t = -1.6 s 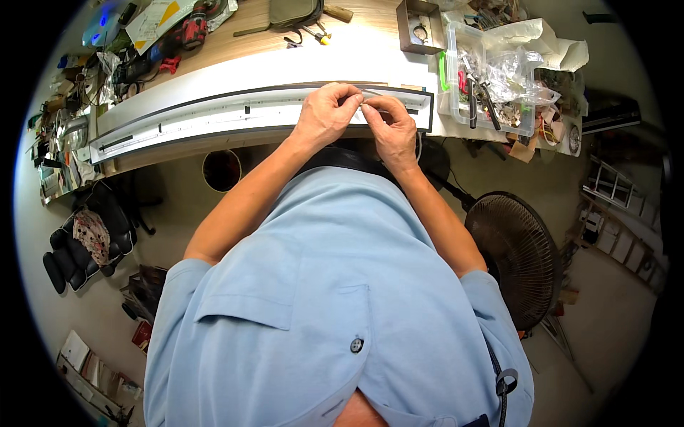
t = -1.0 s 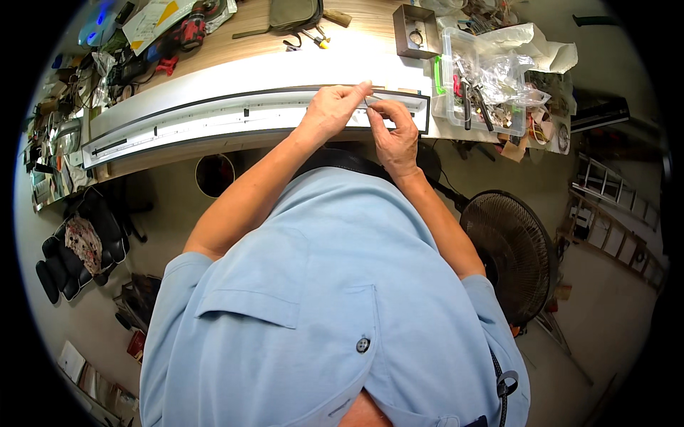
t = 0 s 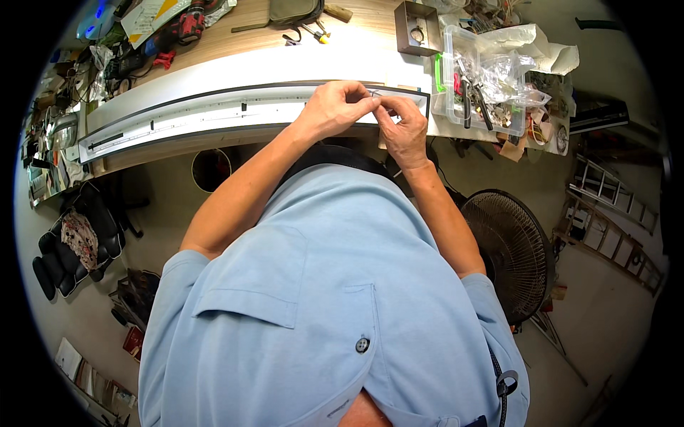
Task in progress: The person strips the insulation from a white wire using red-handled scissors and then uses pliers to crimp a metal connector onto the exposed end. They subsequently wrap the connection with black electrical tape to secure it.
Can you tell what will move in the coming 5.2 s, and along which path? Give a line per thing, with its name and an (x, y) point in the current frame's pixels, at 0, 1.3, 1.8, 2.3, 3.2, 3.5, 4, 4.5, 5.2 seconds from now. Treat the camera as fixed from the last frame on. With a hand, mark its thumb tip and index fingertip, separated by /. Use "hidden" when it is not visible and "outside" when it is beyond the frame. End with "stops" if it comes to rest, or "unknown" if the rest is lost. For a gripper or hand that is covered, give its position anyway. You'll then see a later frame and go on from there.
white wire: (375, 95) (374, 97) (376, 96) (380, 94) (379, 96) (388, 104) (386, 105) (353, 94) (359, 93)
left hand: (372, 100)/(366, 104) (366, 109)/(362, 119) (375, 102)/(372, 113) (376, 103)/(371, 114) (368, 114)/(360, 117) (371, 119)/(366, 115) (376, 111)/(379, 117) (386, 109)/(382, 108) (390, 103)/(385, 100)
right hand: (373, 107)/(377, 102) (374, 113)/(374, 115) (378, 112)/(382, 112) (383, 118)/(383, 112) (370, 125)/(377, 124) (375, 123)/(381, 121) (382, 118)/(387, 117) (386, 115)/(393, 111) (400, 101)/(393, 102)

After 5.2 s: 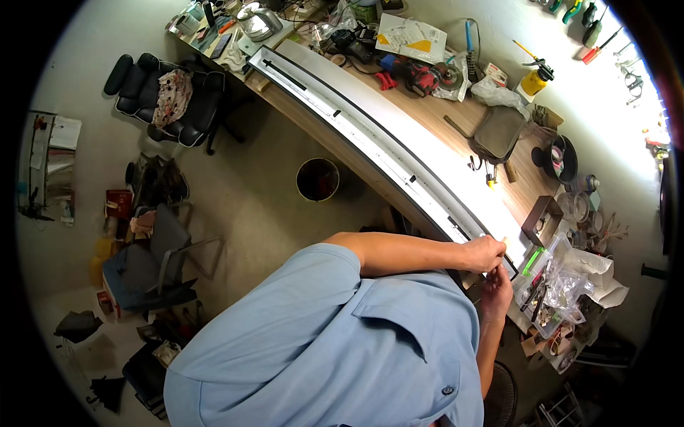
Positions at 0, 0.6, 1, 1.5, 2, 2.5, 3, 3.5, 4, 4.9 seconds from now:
white wire: (483, 238) (487, 241) (473, 248) (487, 244) (486, 244) (483, 241) stops
left hand: (498, 261)/(494, 256) (504, 273)/(497, 274) (500, 276)/(499, 274) (499, 279)/(498, 275) (496, 281)/(492, 280) (492, 280)/(490, 276) (484, 276)/(482, 274) (490, 278)/(489, 275) (488, 279)/(487, 275) (477, 272)/(483, 270)
right hand: (502, 265)/(498, 262) (499, 275)/(497, 276) (503, 276)/(500, 278) (511, 277)/(505, 275) (507, 280)/(503, 278) (494, 285)/(500, 277) (492, 280)/(489, 285) (497, 281)/(502, 278) (496, 277)/(491, 284) (495, 262)/(494, 267)

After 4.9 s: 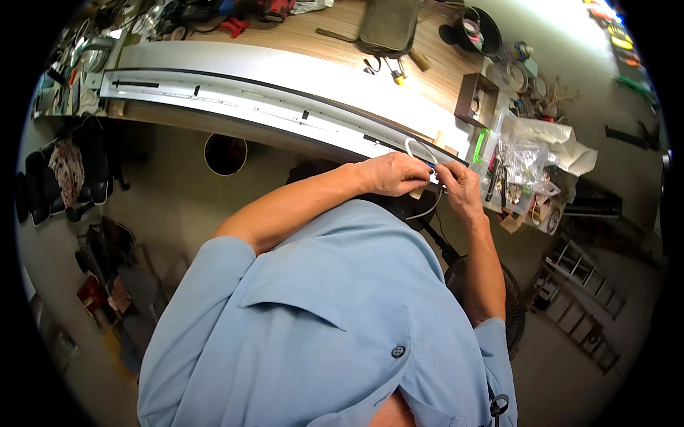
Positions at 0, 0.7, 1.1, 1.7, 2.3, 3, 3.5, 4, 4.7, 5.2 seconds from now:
white wire: (411, 142) (414, 143) (422, 154) stops
black electrical tape roll: hidden hidden hidden hidden (354, 103) (453, 211) (450, 208) (438, 198) (437, 196) (431, 208)
left hand: (421, 186)/(426, 181) (419, 185)/(429, 169) (286, 43)/(279, 41) (268, 35)/(261, 25) (331, 84)/(348, 100) (456, 227)/(455, 196) (428, 190)/(444, 203) (425, 172)/(436, 194) (417, 162)/(414, 211) (442, 195)/(432, 210)
right hand: (438, 166)/(438, 171) (461, 156)/(451, 175) (452, 224)/(438, 231) (412, 253)/(405, 256) (458, 201)/(452, 195) (451, 226)/(469, 211) (456, 223)/(463, 206) (469, 190)/(447, 187) (440, 218)/(451, 194) (434, 223)/(438, 200)

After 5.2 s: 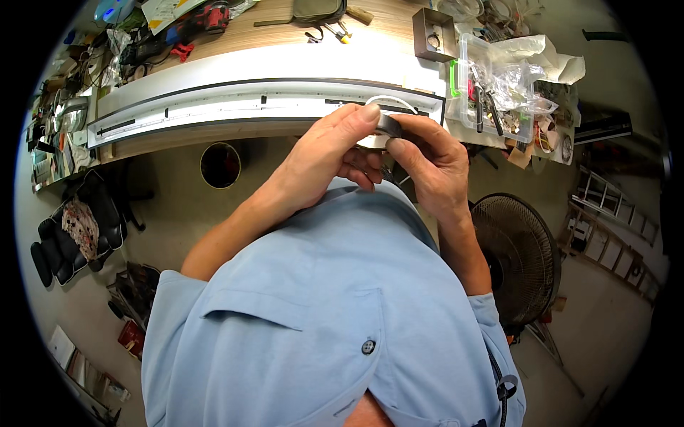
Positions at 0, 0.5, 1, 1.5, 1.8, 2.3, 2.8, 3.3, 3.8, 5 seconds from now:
black electrical tape roll: (379, 130) (397, 120) (395, 127) (383, 122) (381, 122) (384, 125) (387, 136) stops
left hand: (374, 104)/(386, 135) (394, 132)/(389, 99) (401, 149)/(402, 102) (398, 152)/(396, 97) (399, 152)/(393, 95) (400, 150)/(396, 102) (401, 160)/(400, 106) (403, 164)/(402, 111) (405, 165)/(402, 115) (405, 161)/(406, 122)
right hand: (392, 148)/(388, 122) (393, 155)/(407, 134) (432, 135)/(429, 123) (412, 127)/(415, 113) (413, 122)/(411, 105) (412, 133)/(414, 117) (417, 137)/(419, 124) (420, 142)/(418, 125) stops

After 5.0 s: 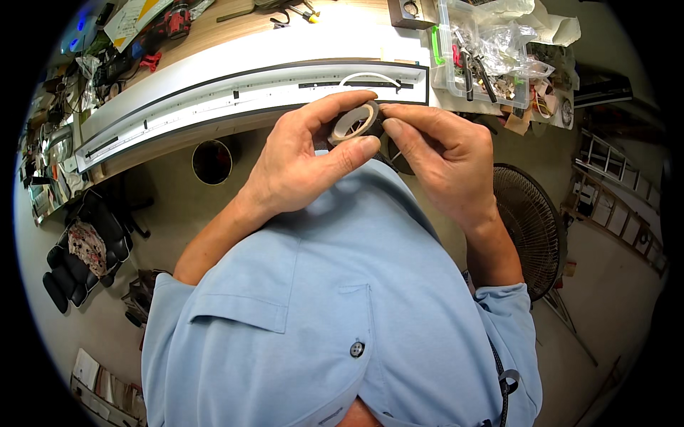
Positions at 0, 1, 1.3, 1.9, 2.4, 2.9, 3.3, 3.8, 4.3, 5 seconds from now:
black electrical tape roll: (355, 124) (355, 132) (357, 131) (355, 122) (364, 129) (368, 143) (365, 137) (360, 146) (357, 139) (358, 149)
left hand: (372, 148)/(374, 101) (375, 157)/(373, 107) (374, 156)/(373, 107) (373, 146)/(370, 95) (374, 156)/(375, 105) (377, 154)/(388, 133) (378, 149)/(380, 126) (373, 162)/(373, 129) (370, 152)/(374, 124) (362, 170)/(375, 130)
right hand: (391, 125)/(388, 108) (390, 128)/(386, 117) (395, 120)/(386, 112) (394, 131)/(390, 110) (403, 141)/(406, 137) (407, 143)/(402, 149) (398, 140)/(398, 136) (397, 142)/(397, 139) (394, 141)/(393, 137) (397, 155)/(396, 151)

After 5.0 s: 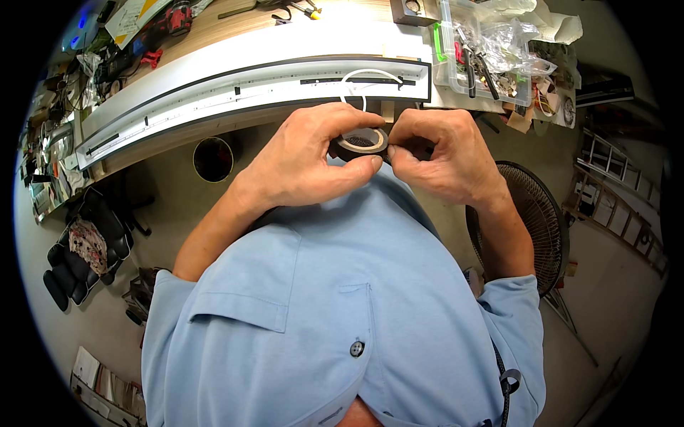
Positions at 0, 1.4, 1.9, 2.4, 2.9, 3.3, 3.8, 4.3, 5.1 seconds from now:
white wire: (349, 75) (349, 75) (349, 75) (359, 72) (364, 70) (367, 72) (366, 72) (365, 73) (359, 75)
black electrical tape roll: (360, 143) (388, 99) (451, 147) (437, 131) (420, 99) (394, 91) (397, 100) (400, 100) (405, 86)
left hand: (364, 165)/(377, 125) (379, 110)/(380, 116) (343, 95)/(355, 86) (361, 122)/(366, 109) (388, 97)/(394, 97) (380, 99)/(380, 82) (378, 96)/(381, 89) (381, 99)/(386, 98) (387, 112)/(390, 117)
right hand: (400, 150)/(398, 145) (434, 105)/(423, 116) (460, 142)/(451, 144) (442, 131)/(435, 134) (414, 108)/(415, 106) (396, 107)/(396, 100) (401, 113)/(403, 106) (400, 111)/(403, 105) (425, 79)/(418, 74)

